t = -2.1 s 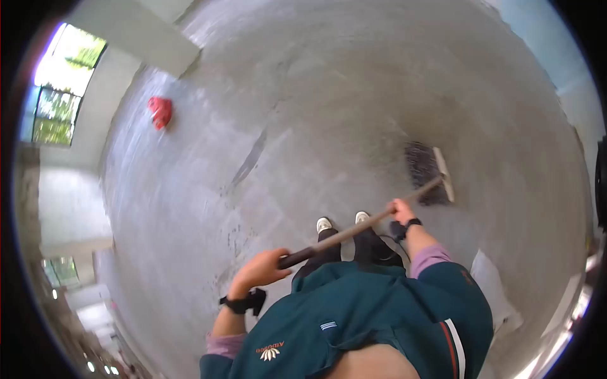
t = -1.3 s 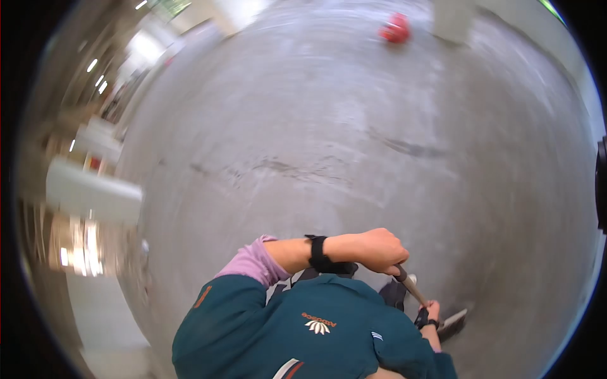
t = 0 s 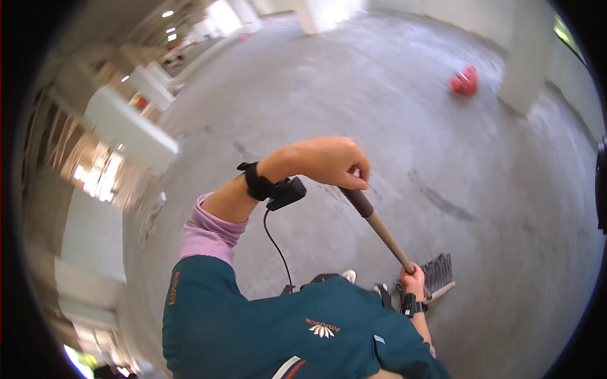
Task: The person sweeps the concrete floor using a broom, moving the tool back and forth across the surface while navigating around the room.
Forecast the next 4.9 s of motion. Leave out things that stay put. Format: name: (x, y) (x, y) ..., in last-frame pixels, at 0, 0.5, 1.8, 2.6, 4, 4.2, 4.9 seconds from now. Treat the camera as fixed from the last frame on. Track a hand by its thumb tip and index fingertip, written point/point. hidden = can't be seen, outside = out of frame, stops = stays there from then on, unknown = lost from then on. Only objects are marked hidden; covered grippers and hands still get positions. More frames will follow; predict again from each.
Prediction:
long-handled broom with grey bristles: (410, 269) (438, 352) (368, 119) (470, 225) (370, 90) (367, 76) (458, 111)
left hand: (362, 185)/(360, 184) (412, 291)/(413, 287) (284, 83)/(280, 84) (394, 118)/(392, 121) (271, 36)/(269, 38) (272, 24)/(270, 26) (380, 7)/(380, 11)
right hand: (412, 264)/(413, 265) (419, 345)/(418, 345) (368, 147)/(371, 149) (446, 236)/(445, 236) (355, 112)/(355, 111) (351, 100)/(351, 100) (433, 128)/(433, 129)

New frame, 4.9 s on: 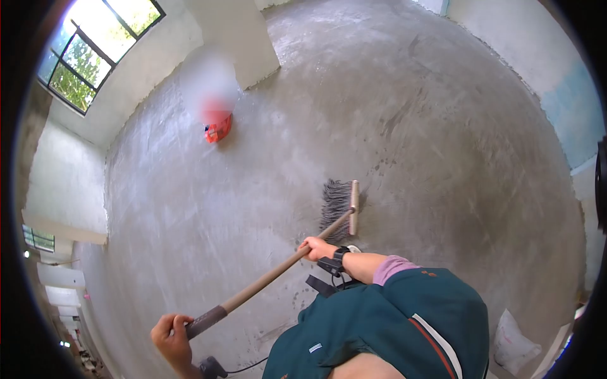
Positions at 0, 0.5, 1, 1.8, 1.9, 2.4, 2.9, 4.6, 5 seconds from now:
long-handled broom with grey bristles: (322, 237) (416, 213) (372, 213) (188, 238) (188, 236) (278, 189) (362, 154) hidden (221, 124)
left hand: (177, 318)/(183, 320) (309, 259)/(310, 258) (262, 268)/(265, 262) (102, 302)/(108, 304) (100, 298)/(105, 299) (169, 240)/(172, 239) (261, 176)/(266, 172) unknown
right hand: (302, 244)/(304, 244) (399, 221)/(397, 220) (365, 219)/(363, 220) (195, 254)/(194, 254) (193, 252)/(192, 253) (274, 206)/(272, 207) (363, 170)/(361, 170) unknown

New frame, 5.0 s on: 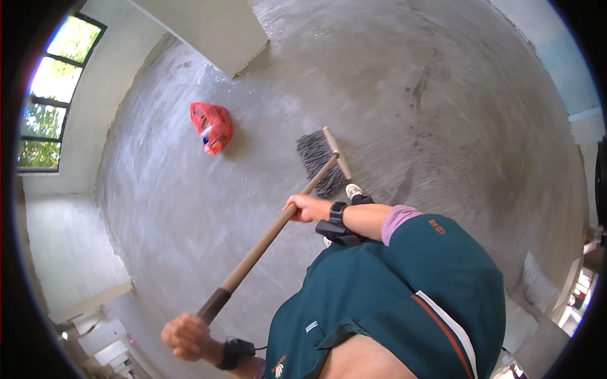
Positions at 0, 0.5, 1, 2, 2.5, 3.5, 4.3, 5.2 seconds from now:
long-handled broom with grey bristles: (304, 193) (412, 108) (356, 131) (281, 135) (233, 140) (303, 80) (157, 182) (215, 55)
left hand: (183, 348)/(195, 348) (314, 175)/(313, 198) (222, 211)/(231, 228) unknown
right hand: (287, 206)/(289, 205) (390, 124)/(389, 124) (340, 148)/(338, 147) unknown

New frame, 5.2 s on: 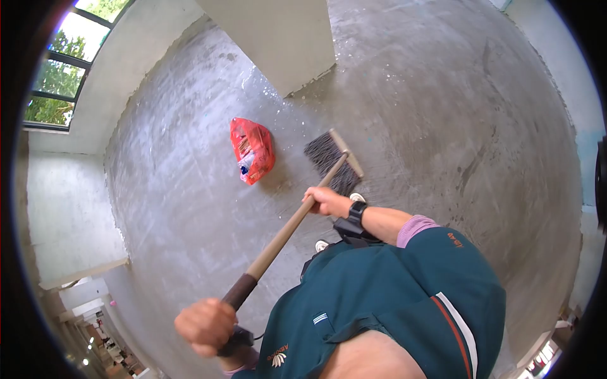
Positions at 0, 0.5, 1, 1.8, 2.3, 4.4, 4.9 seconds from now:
long-handled broom with grey bristles: (322, 185) (365, 111) (288, 142) (224, 241) (318, 302) (130, 264) (125, 239)
left hand: (215, 347)/(217, 341) (262, 235)/(260, 247) (206, 263)/(205, 270) (132, 342)/(132, 337) (176, 349)/(176, 342) (107, 338)/(106, 336) (85, 295)/(87, 295)
right hand: (306, 196)/(307, 197) (355, 128)/(355, 129) (287, 153)/(287, 155) (234, 222)/(235, 224) (324, 264)/(324, 266) (155, 262)/(155, 262) (154, 243)/(154, 243)

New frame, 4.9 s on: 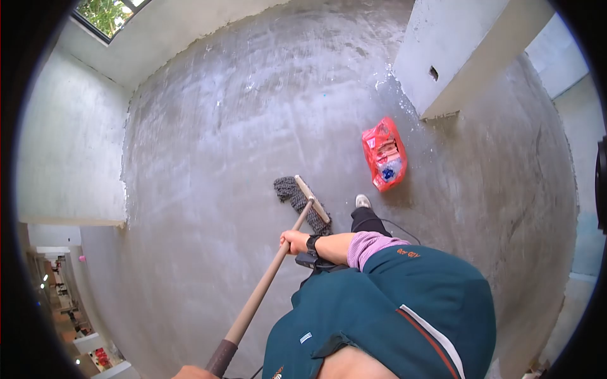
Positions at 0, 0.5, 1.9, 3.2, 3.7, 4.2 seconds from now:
long-handled broom with grey bristles: (296, 227) (314, 132) (306, 32) outside (287, 2) outside
left hand: outside (231, 27)/(203, 74) (225, 19)/(220, 29) outside outside outside
right hand: (280, 237)/(283, 238) (288, 192)/(289, 190) (314, 62)/(313, 65) (290, 31)/(290, 32) (277, 32)/(278, 30) (330, 14)/(329, 14)

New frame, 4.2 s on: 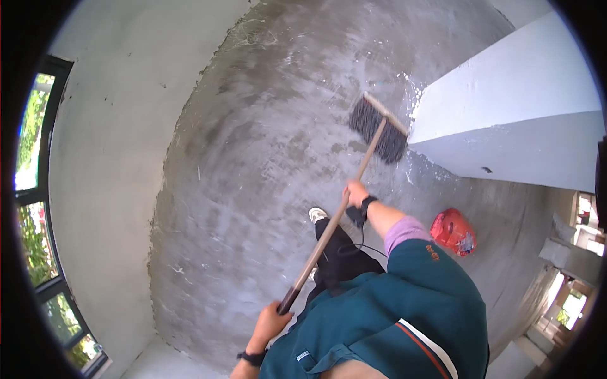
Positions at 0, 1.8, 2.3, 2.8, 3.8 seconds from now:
long-handled broom with grey bristles: (358, 176) (252, 319) (249, 238) (254, 283) (246, 356)
left hand: (292, 313)/(283, 311) outside (246, 341)/(244, 339) (257, 340)/(256, 340) outside
right hand: (345, 184)/(346, 185) (255, 320)/(254, 318) (255, 226)/(256, 225) (254, 278)/(256, 277) (243, 348)/(245, 347)

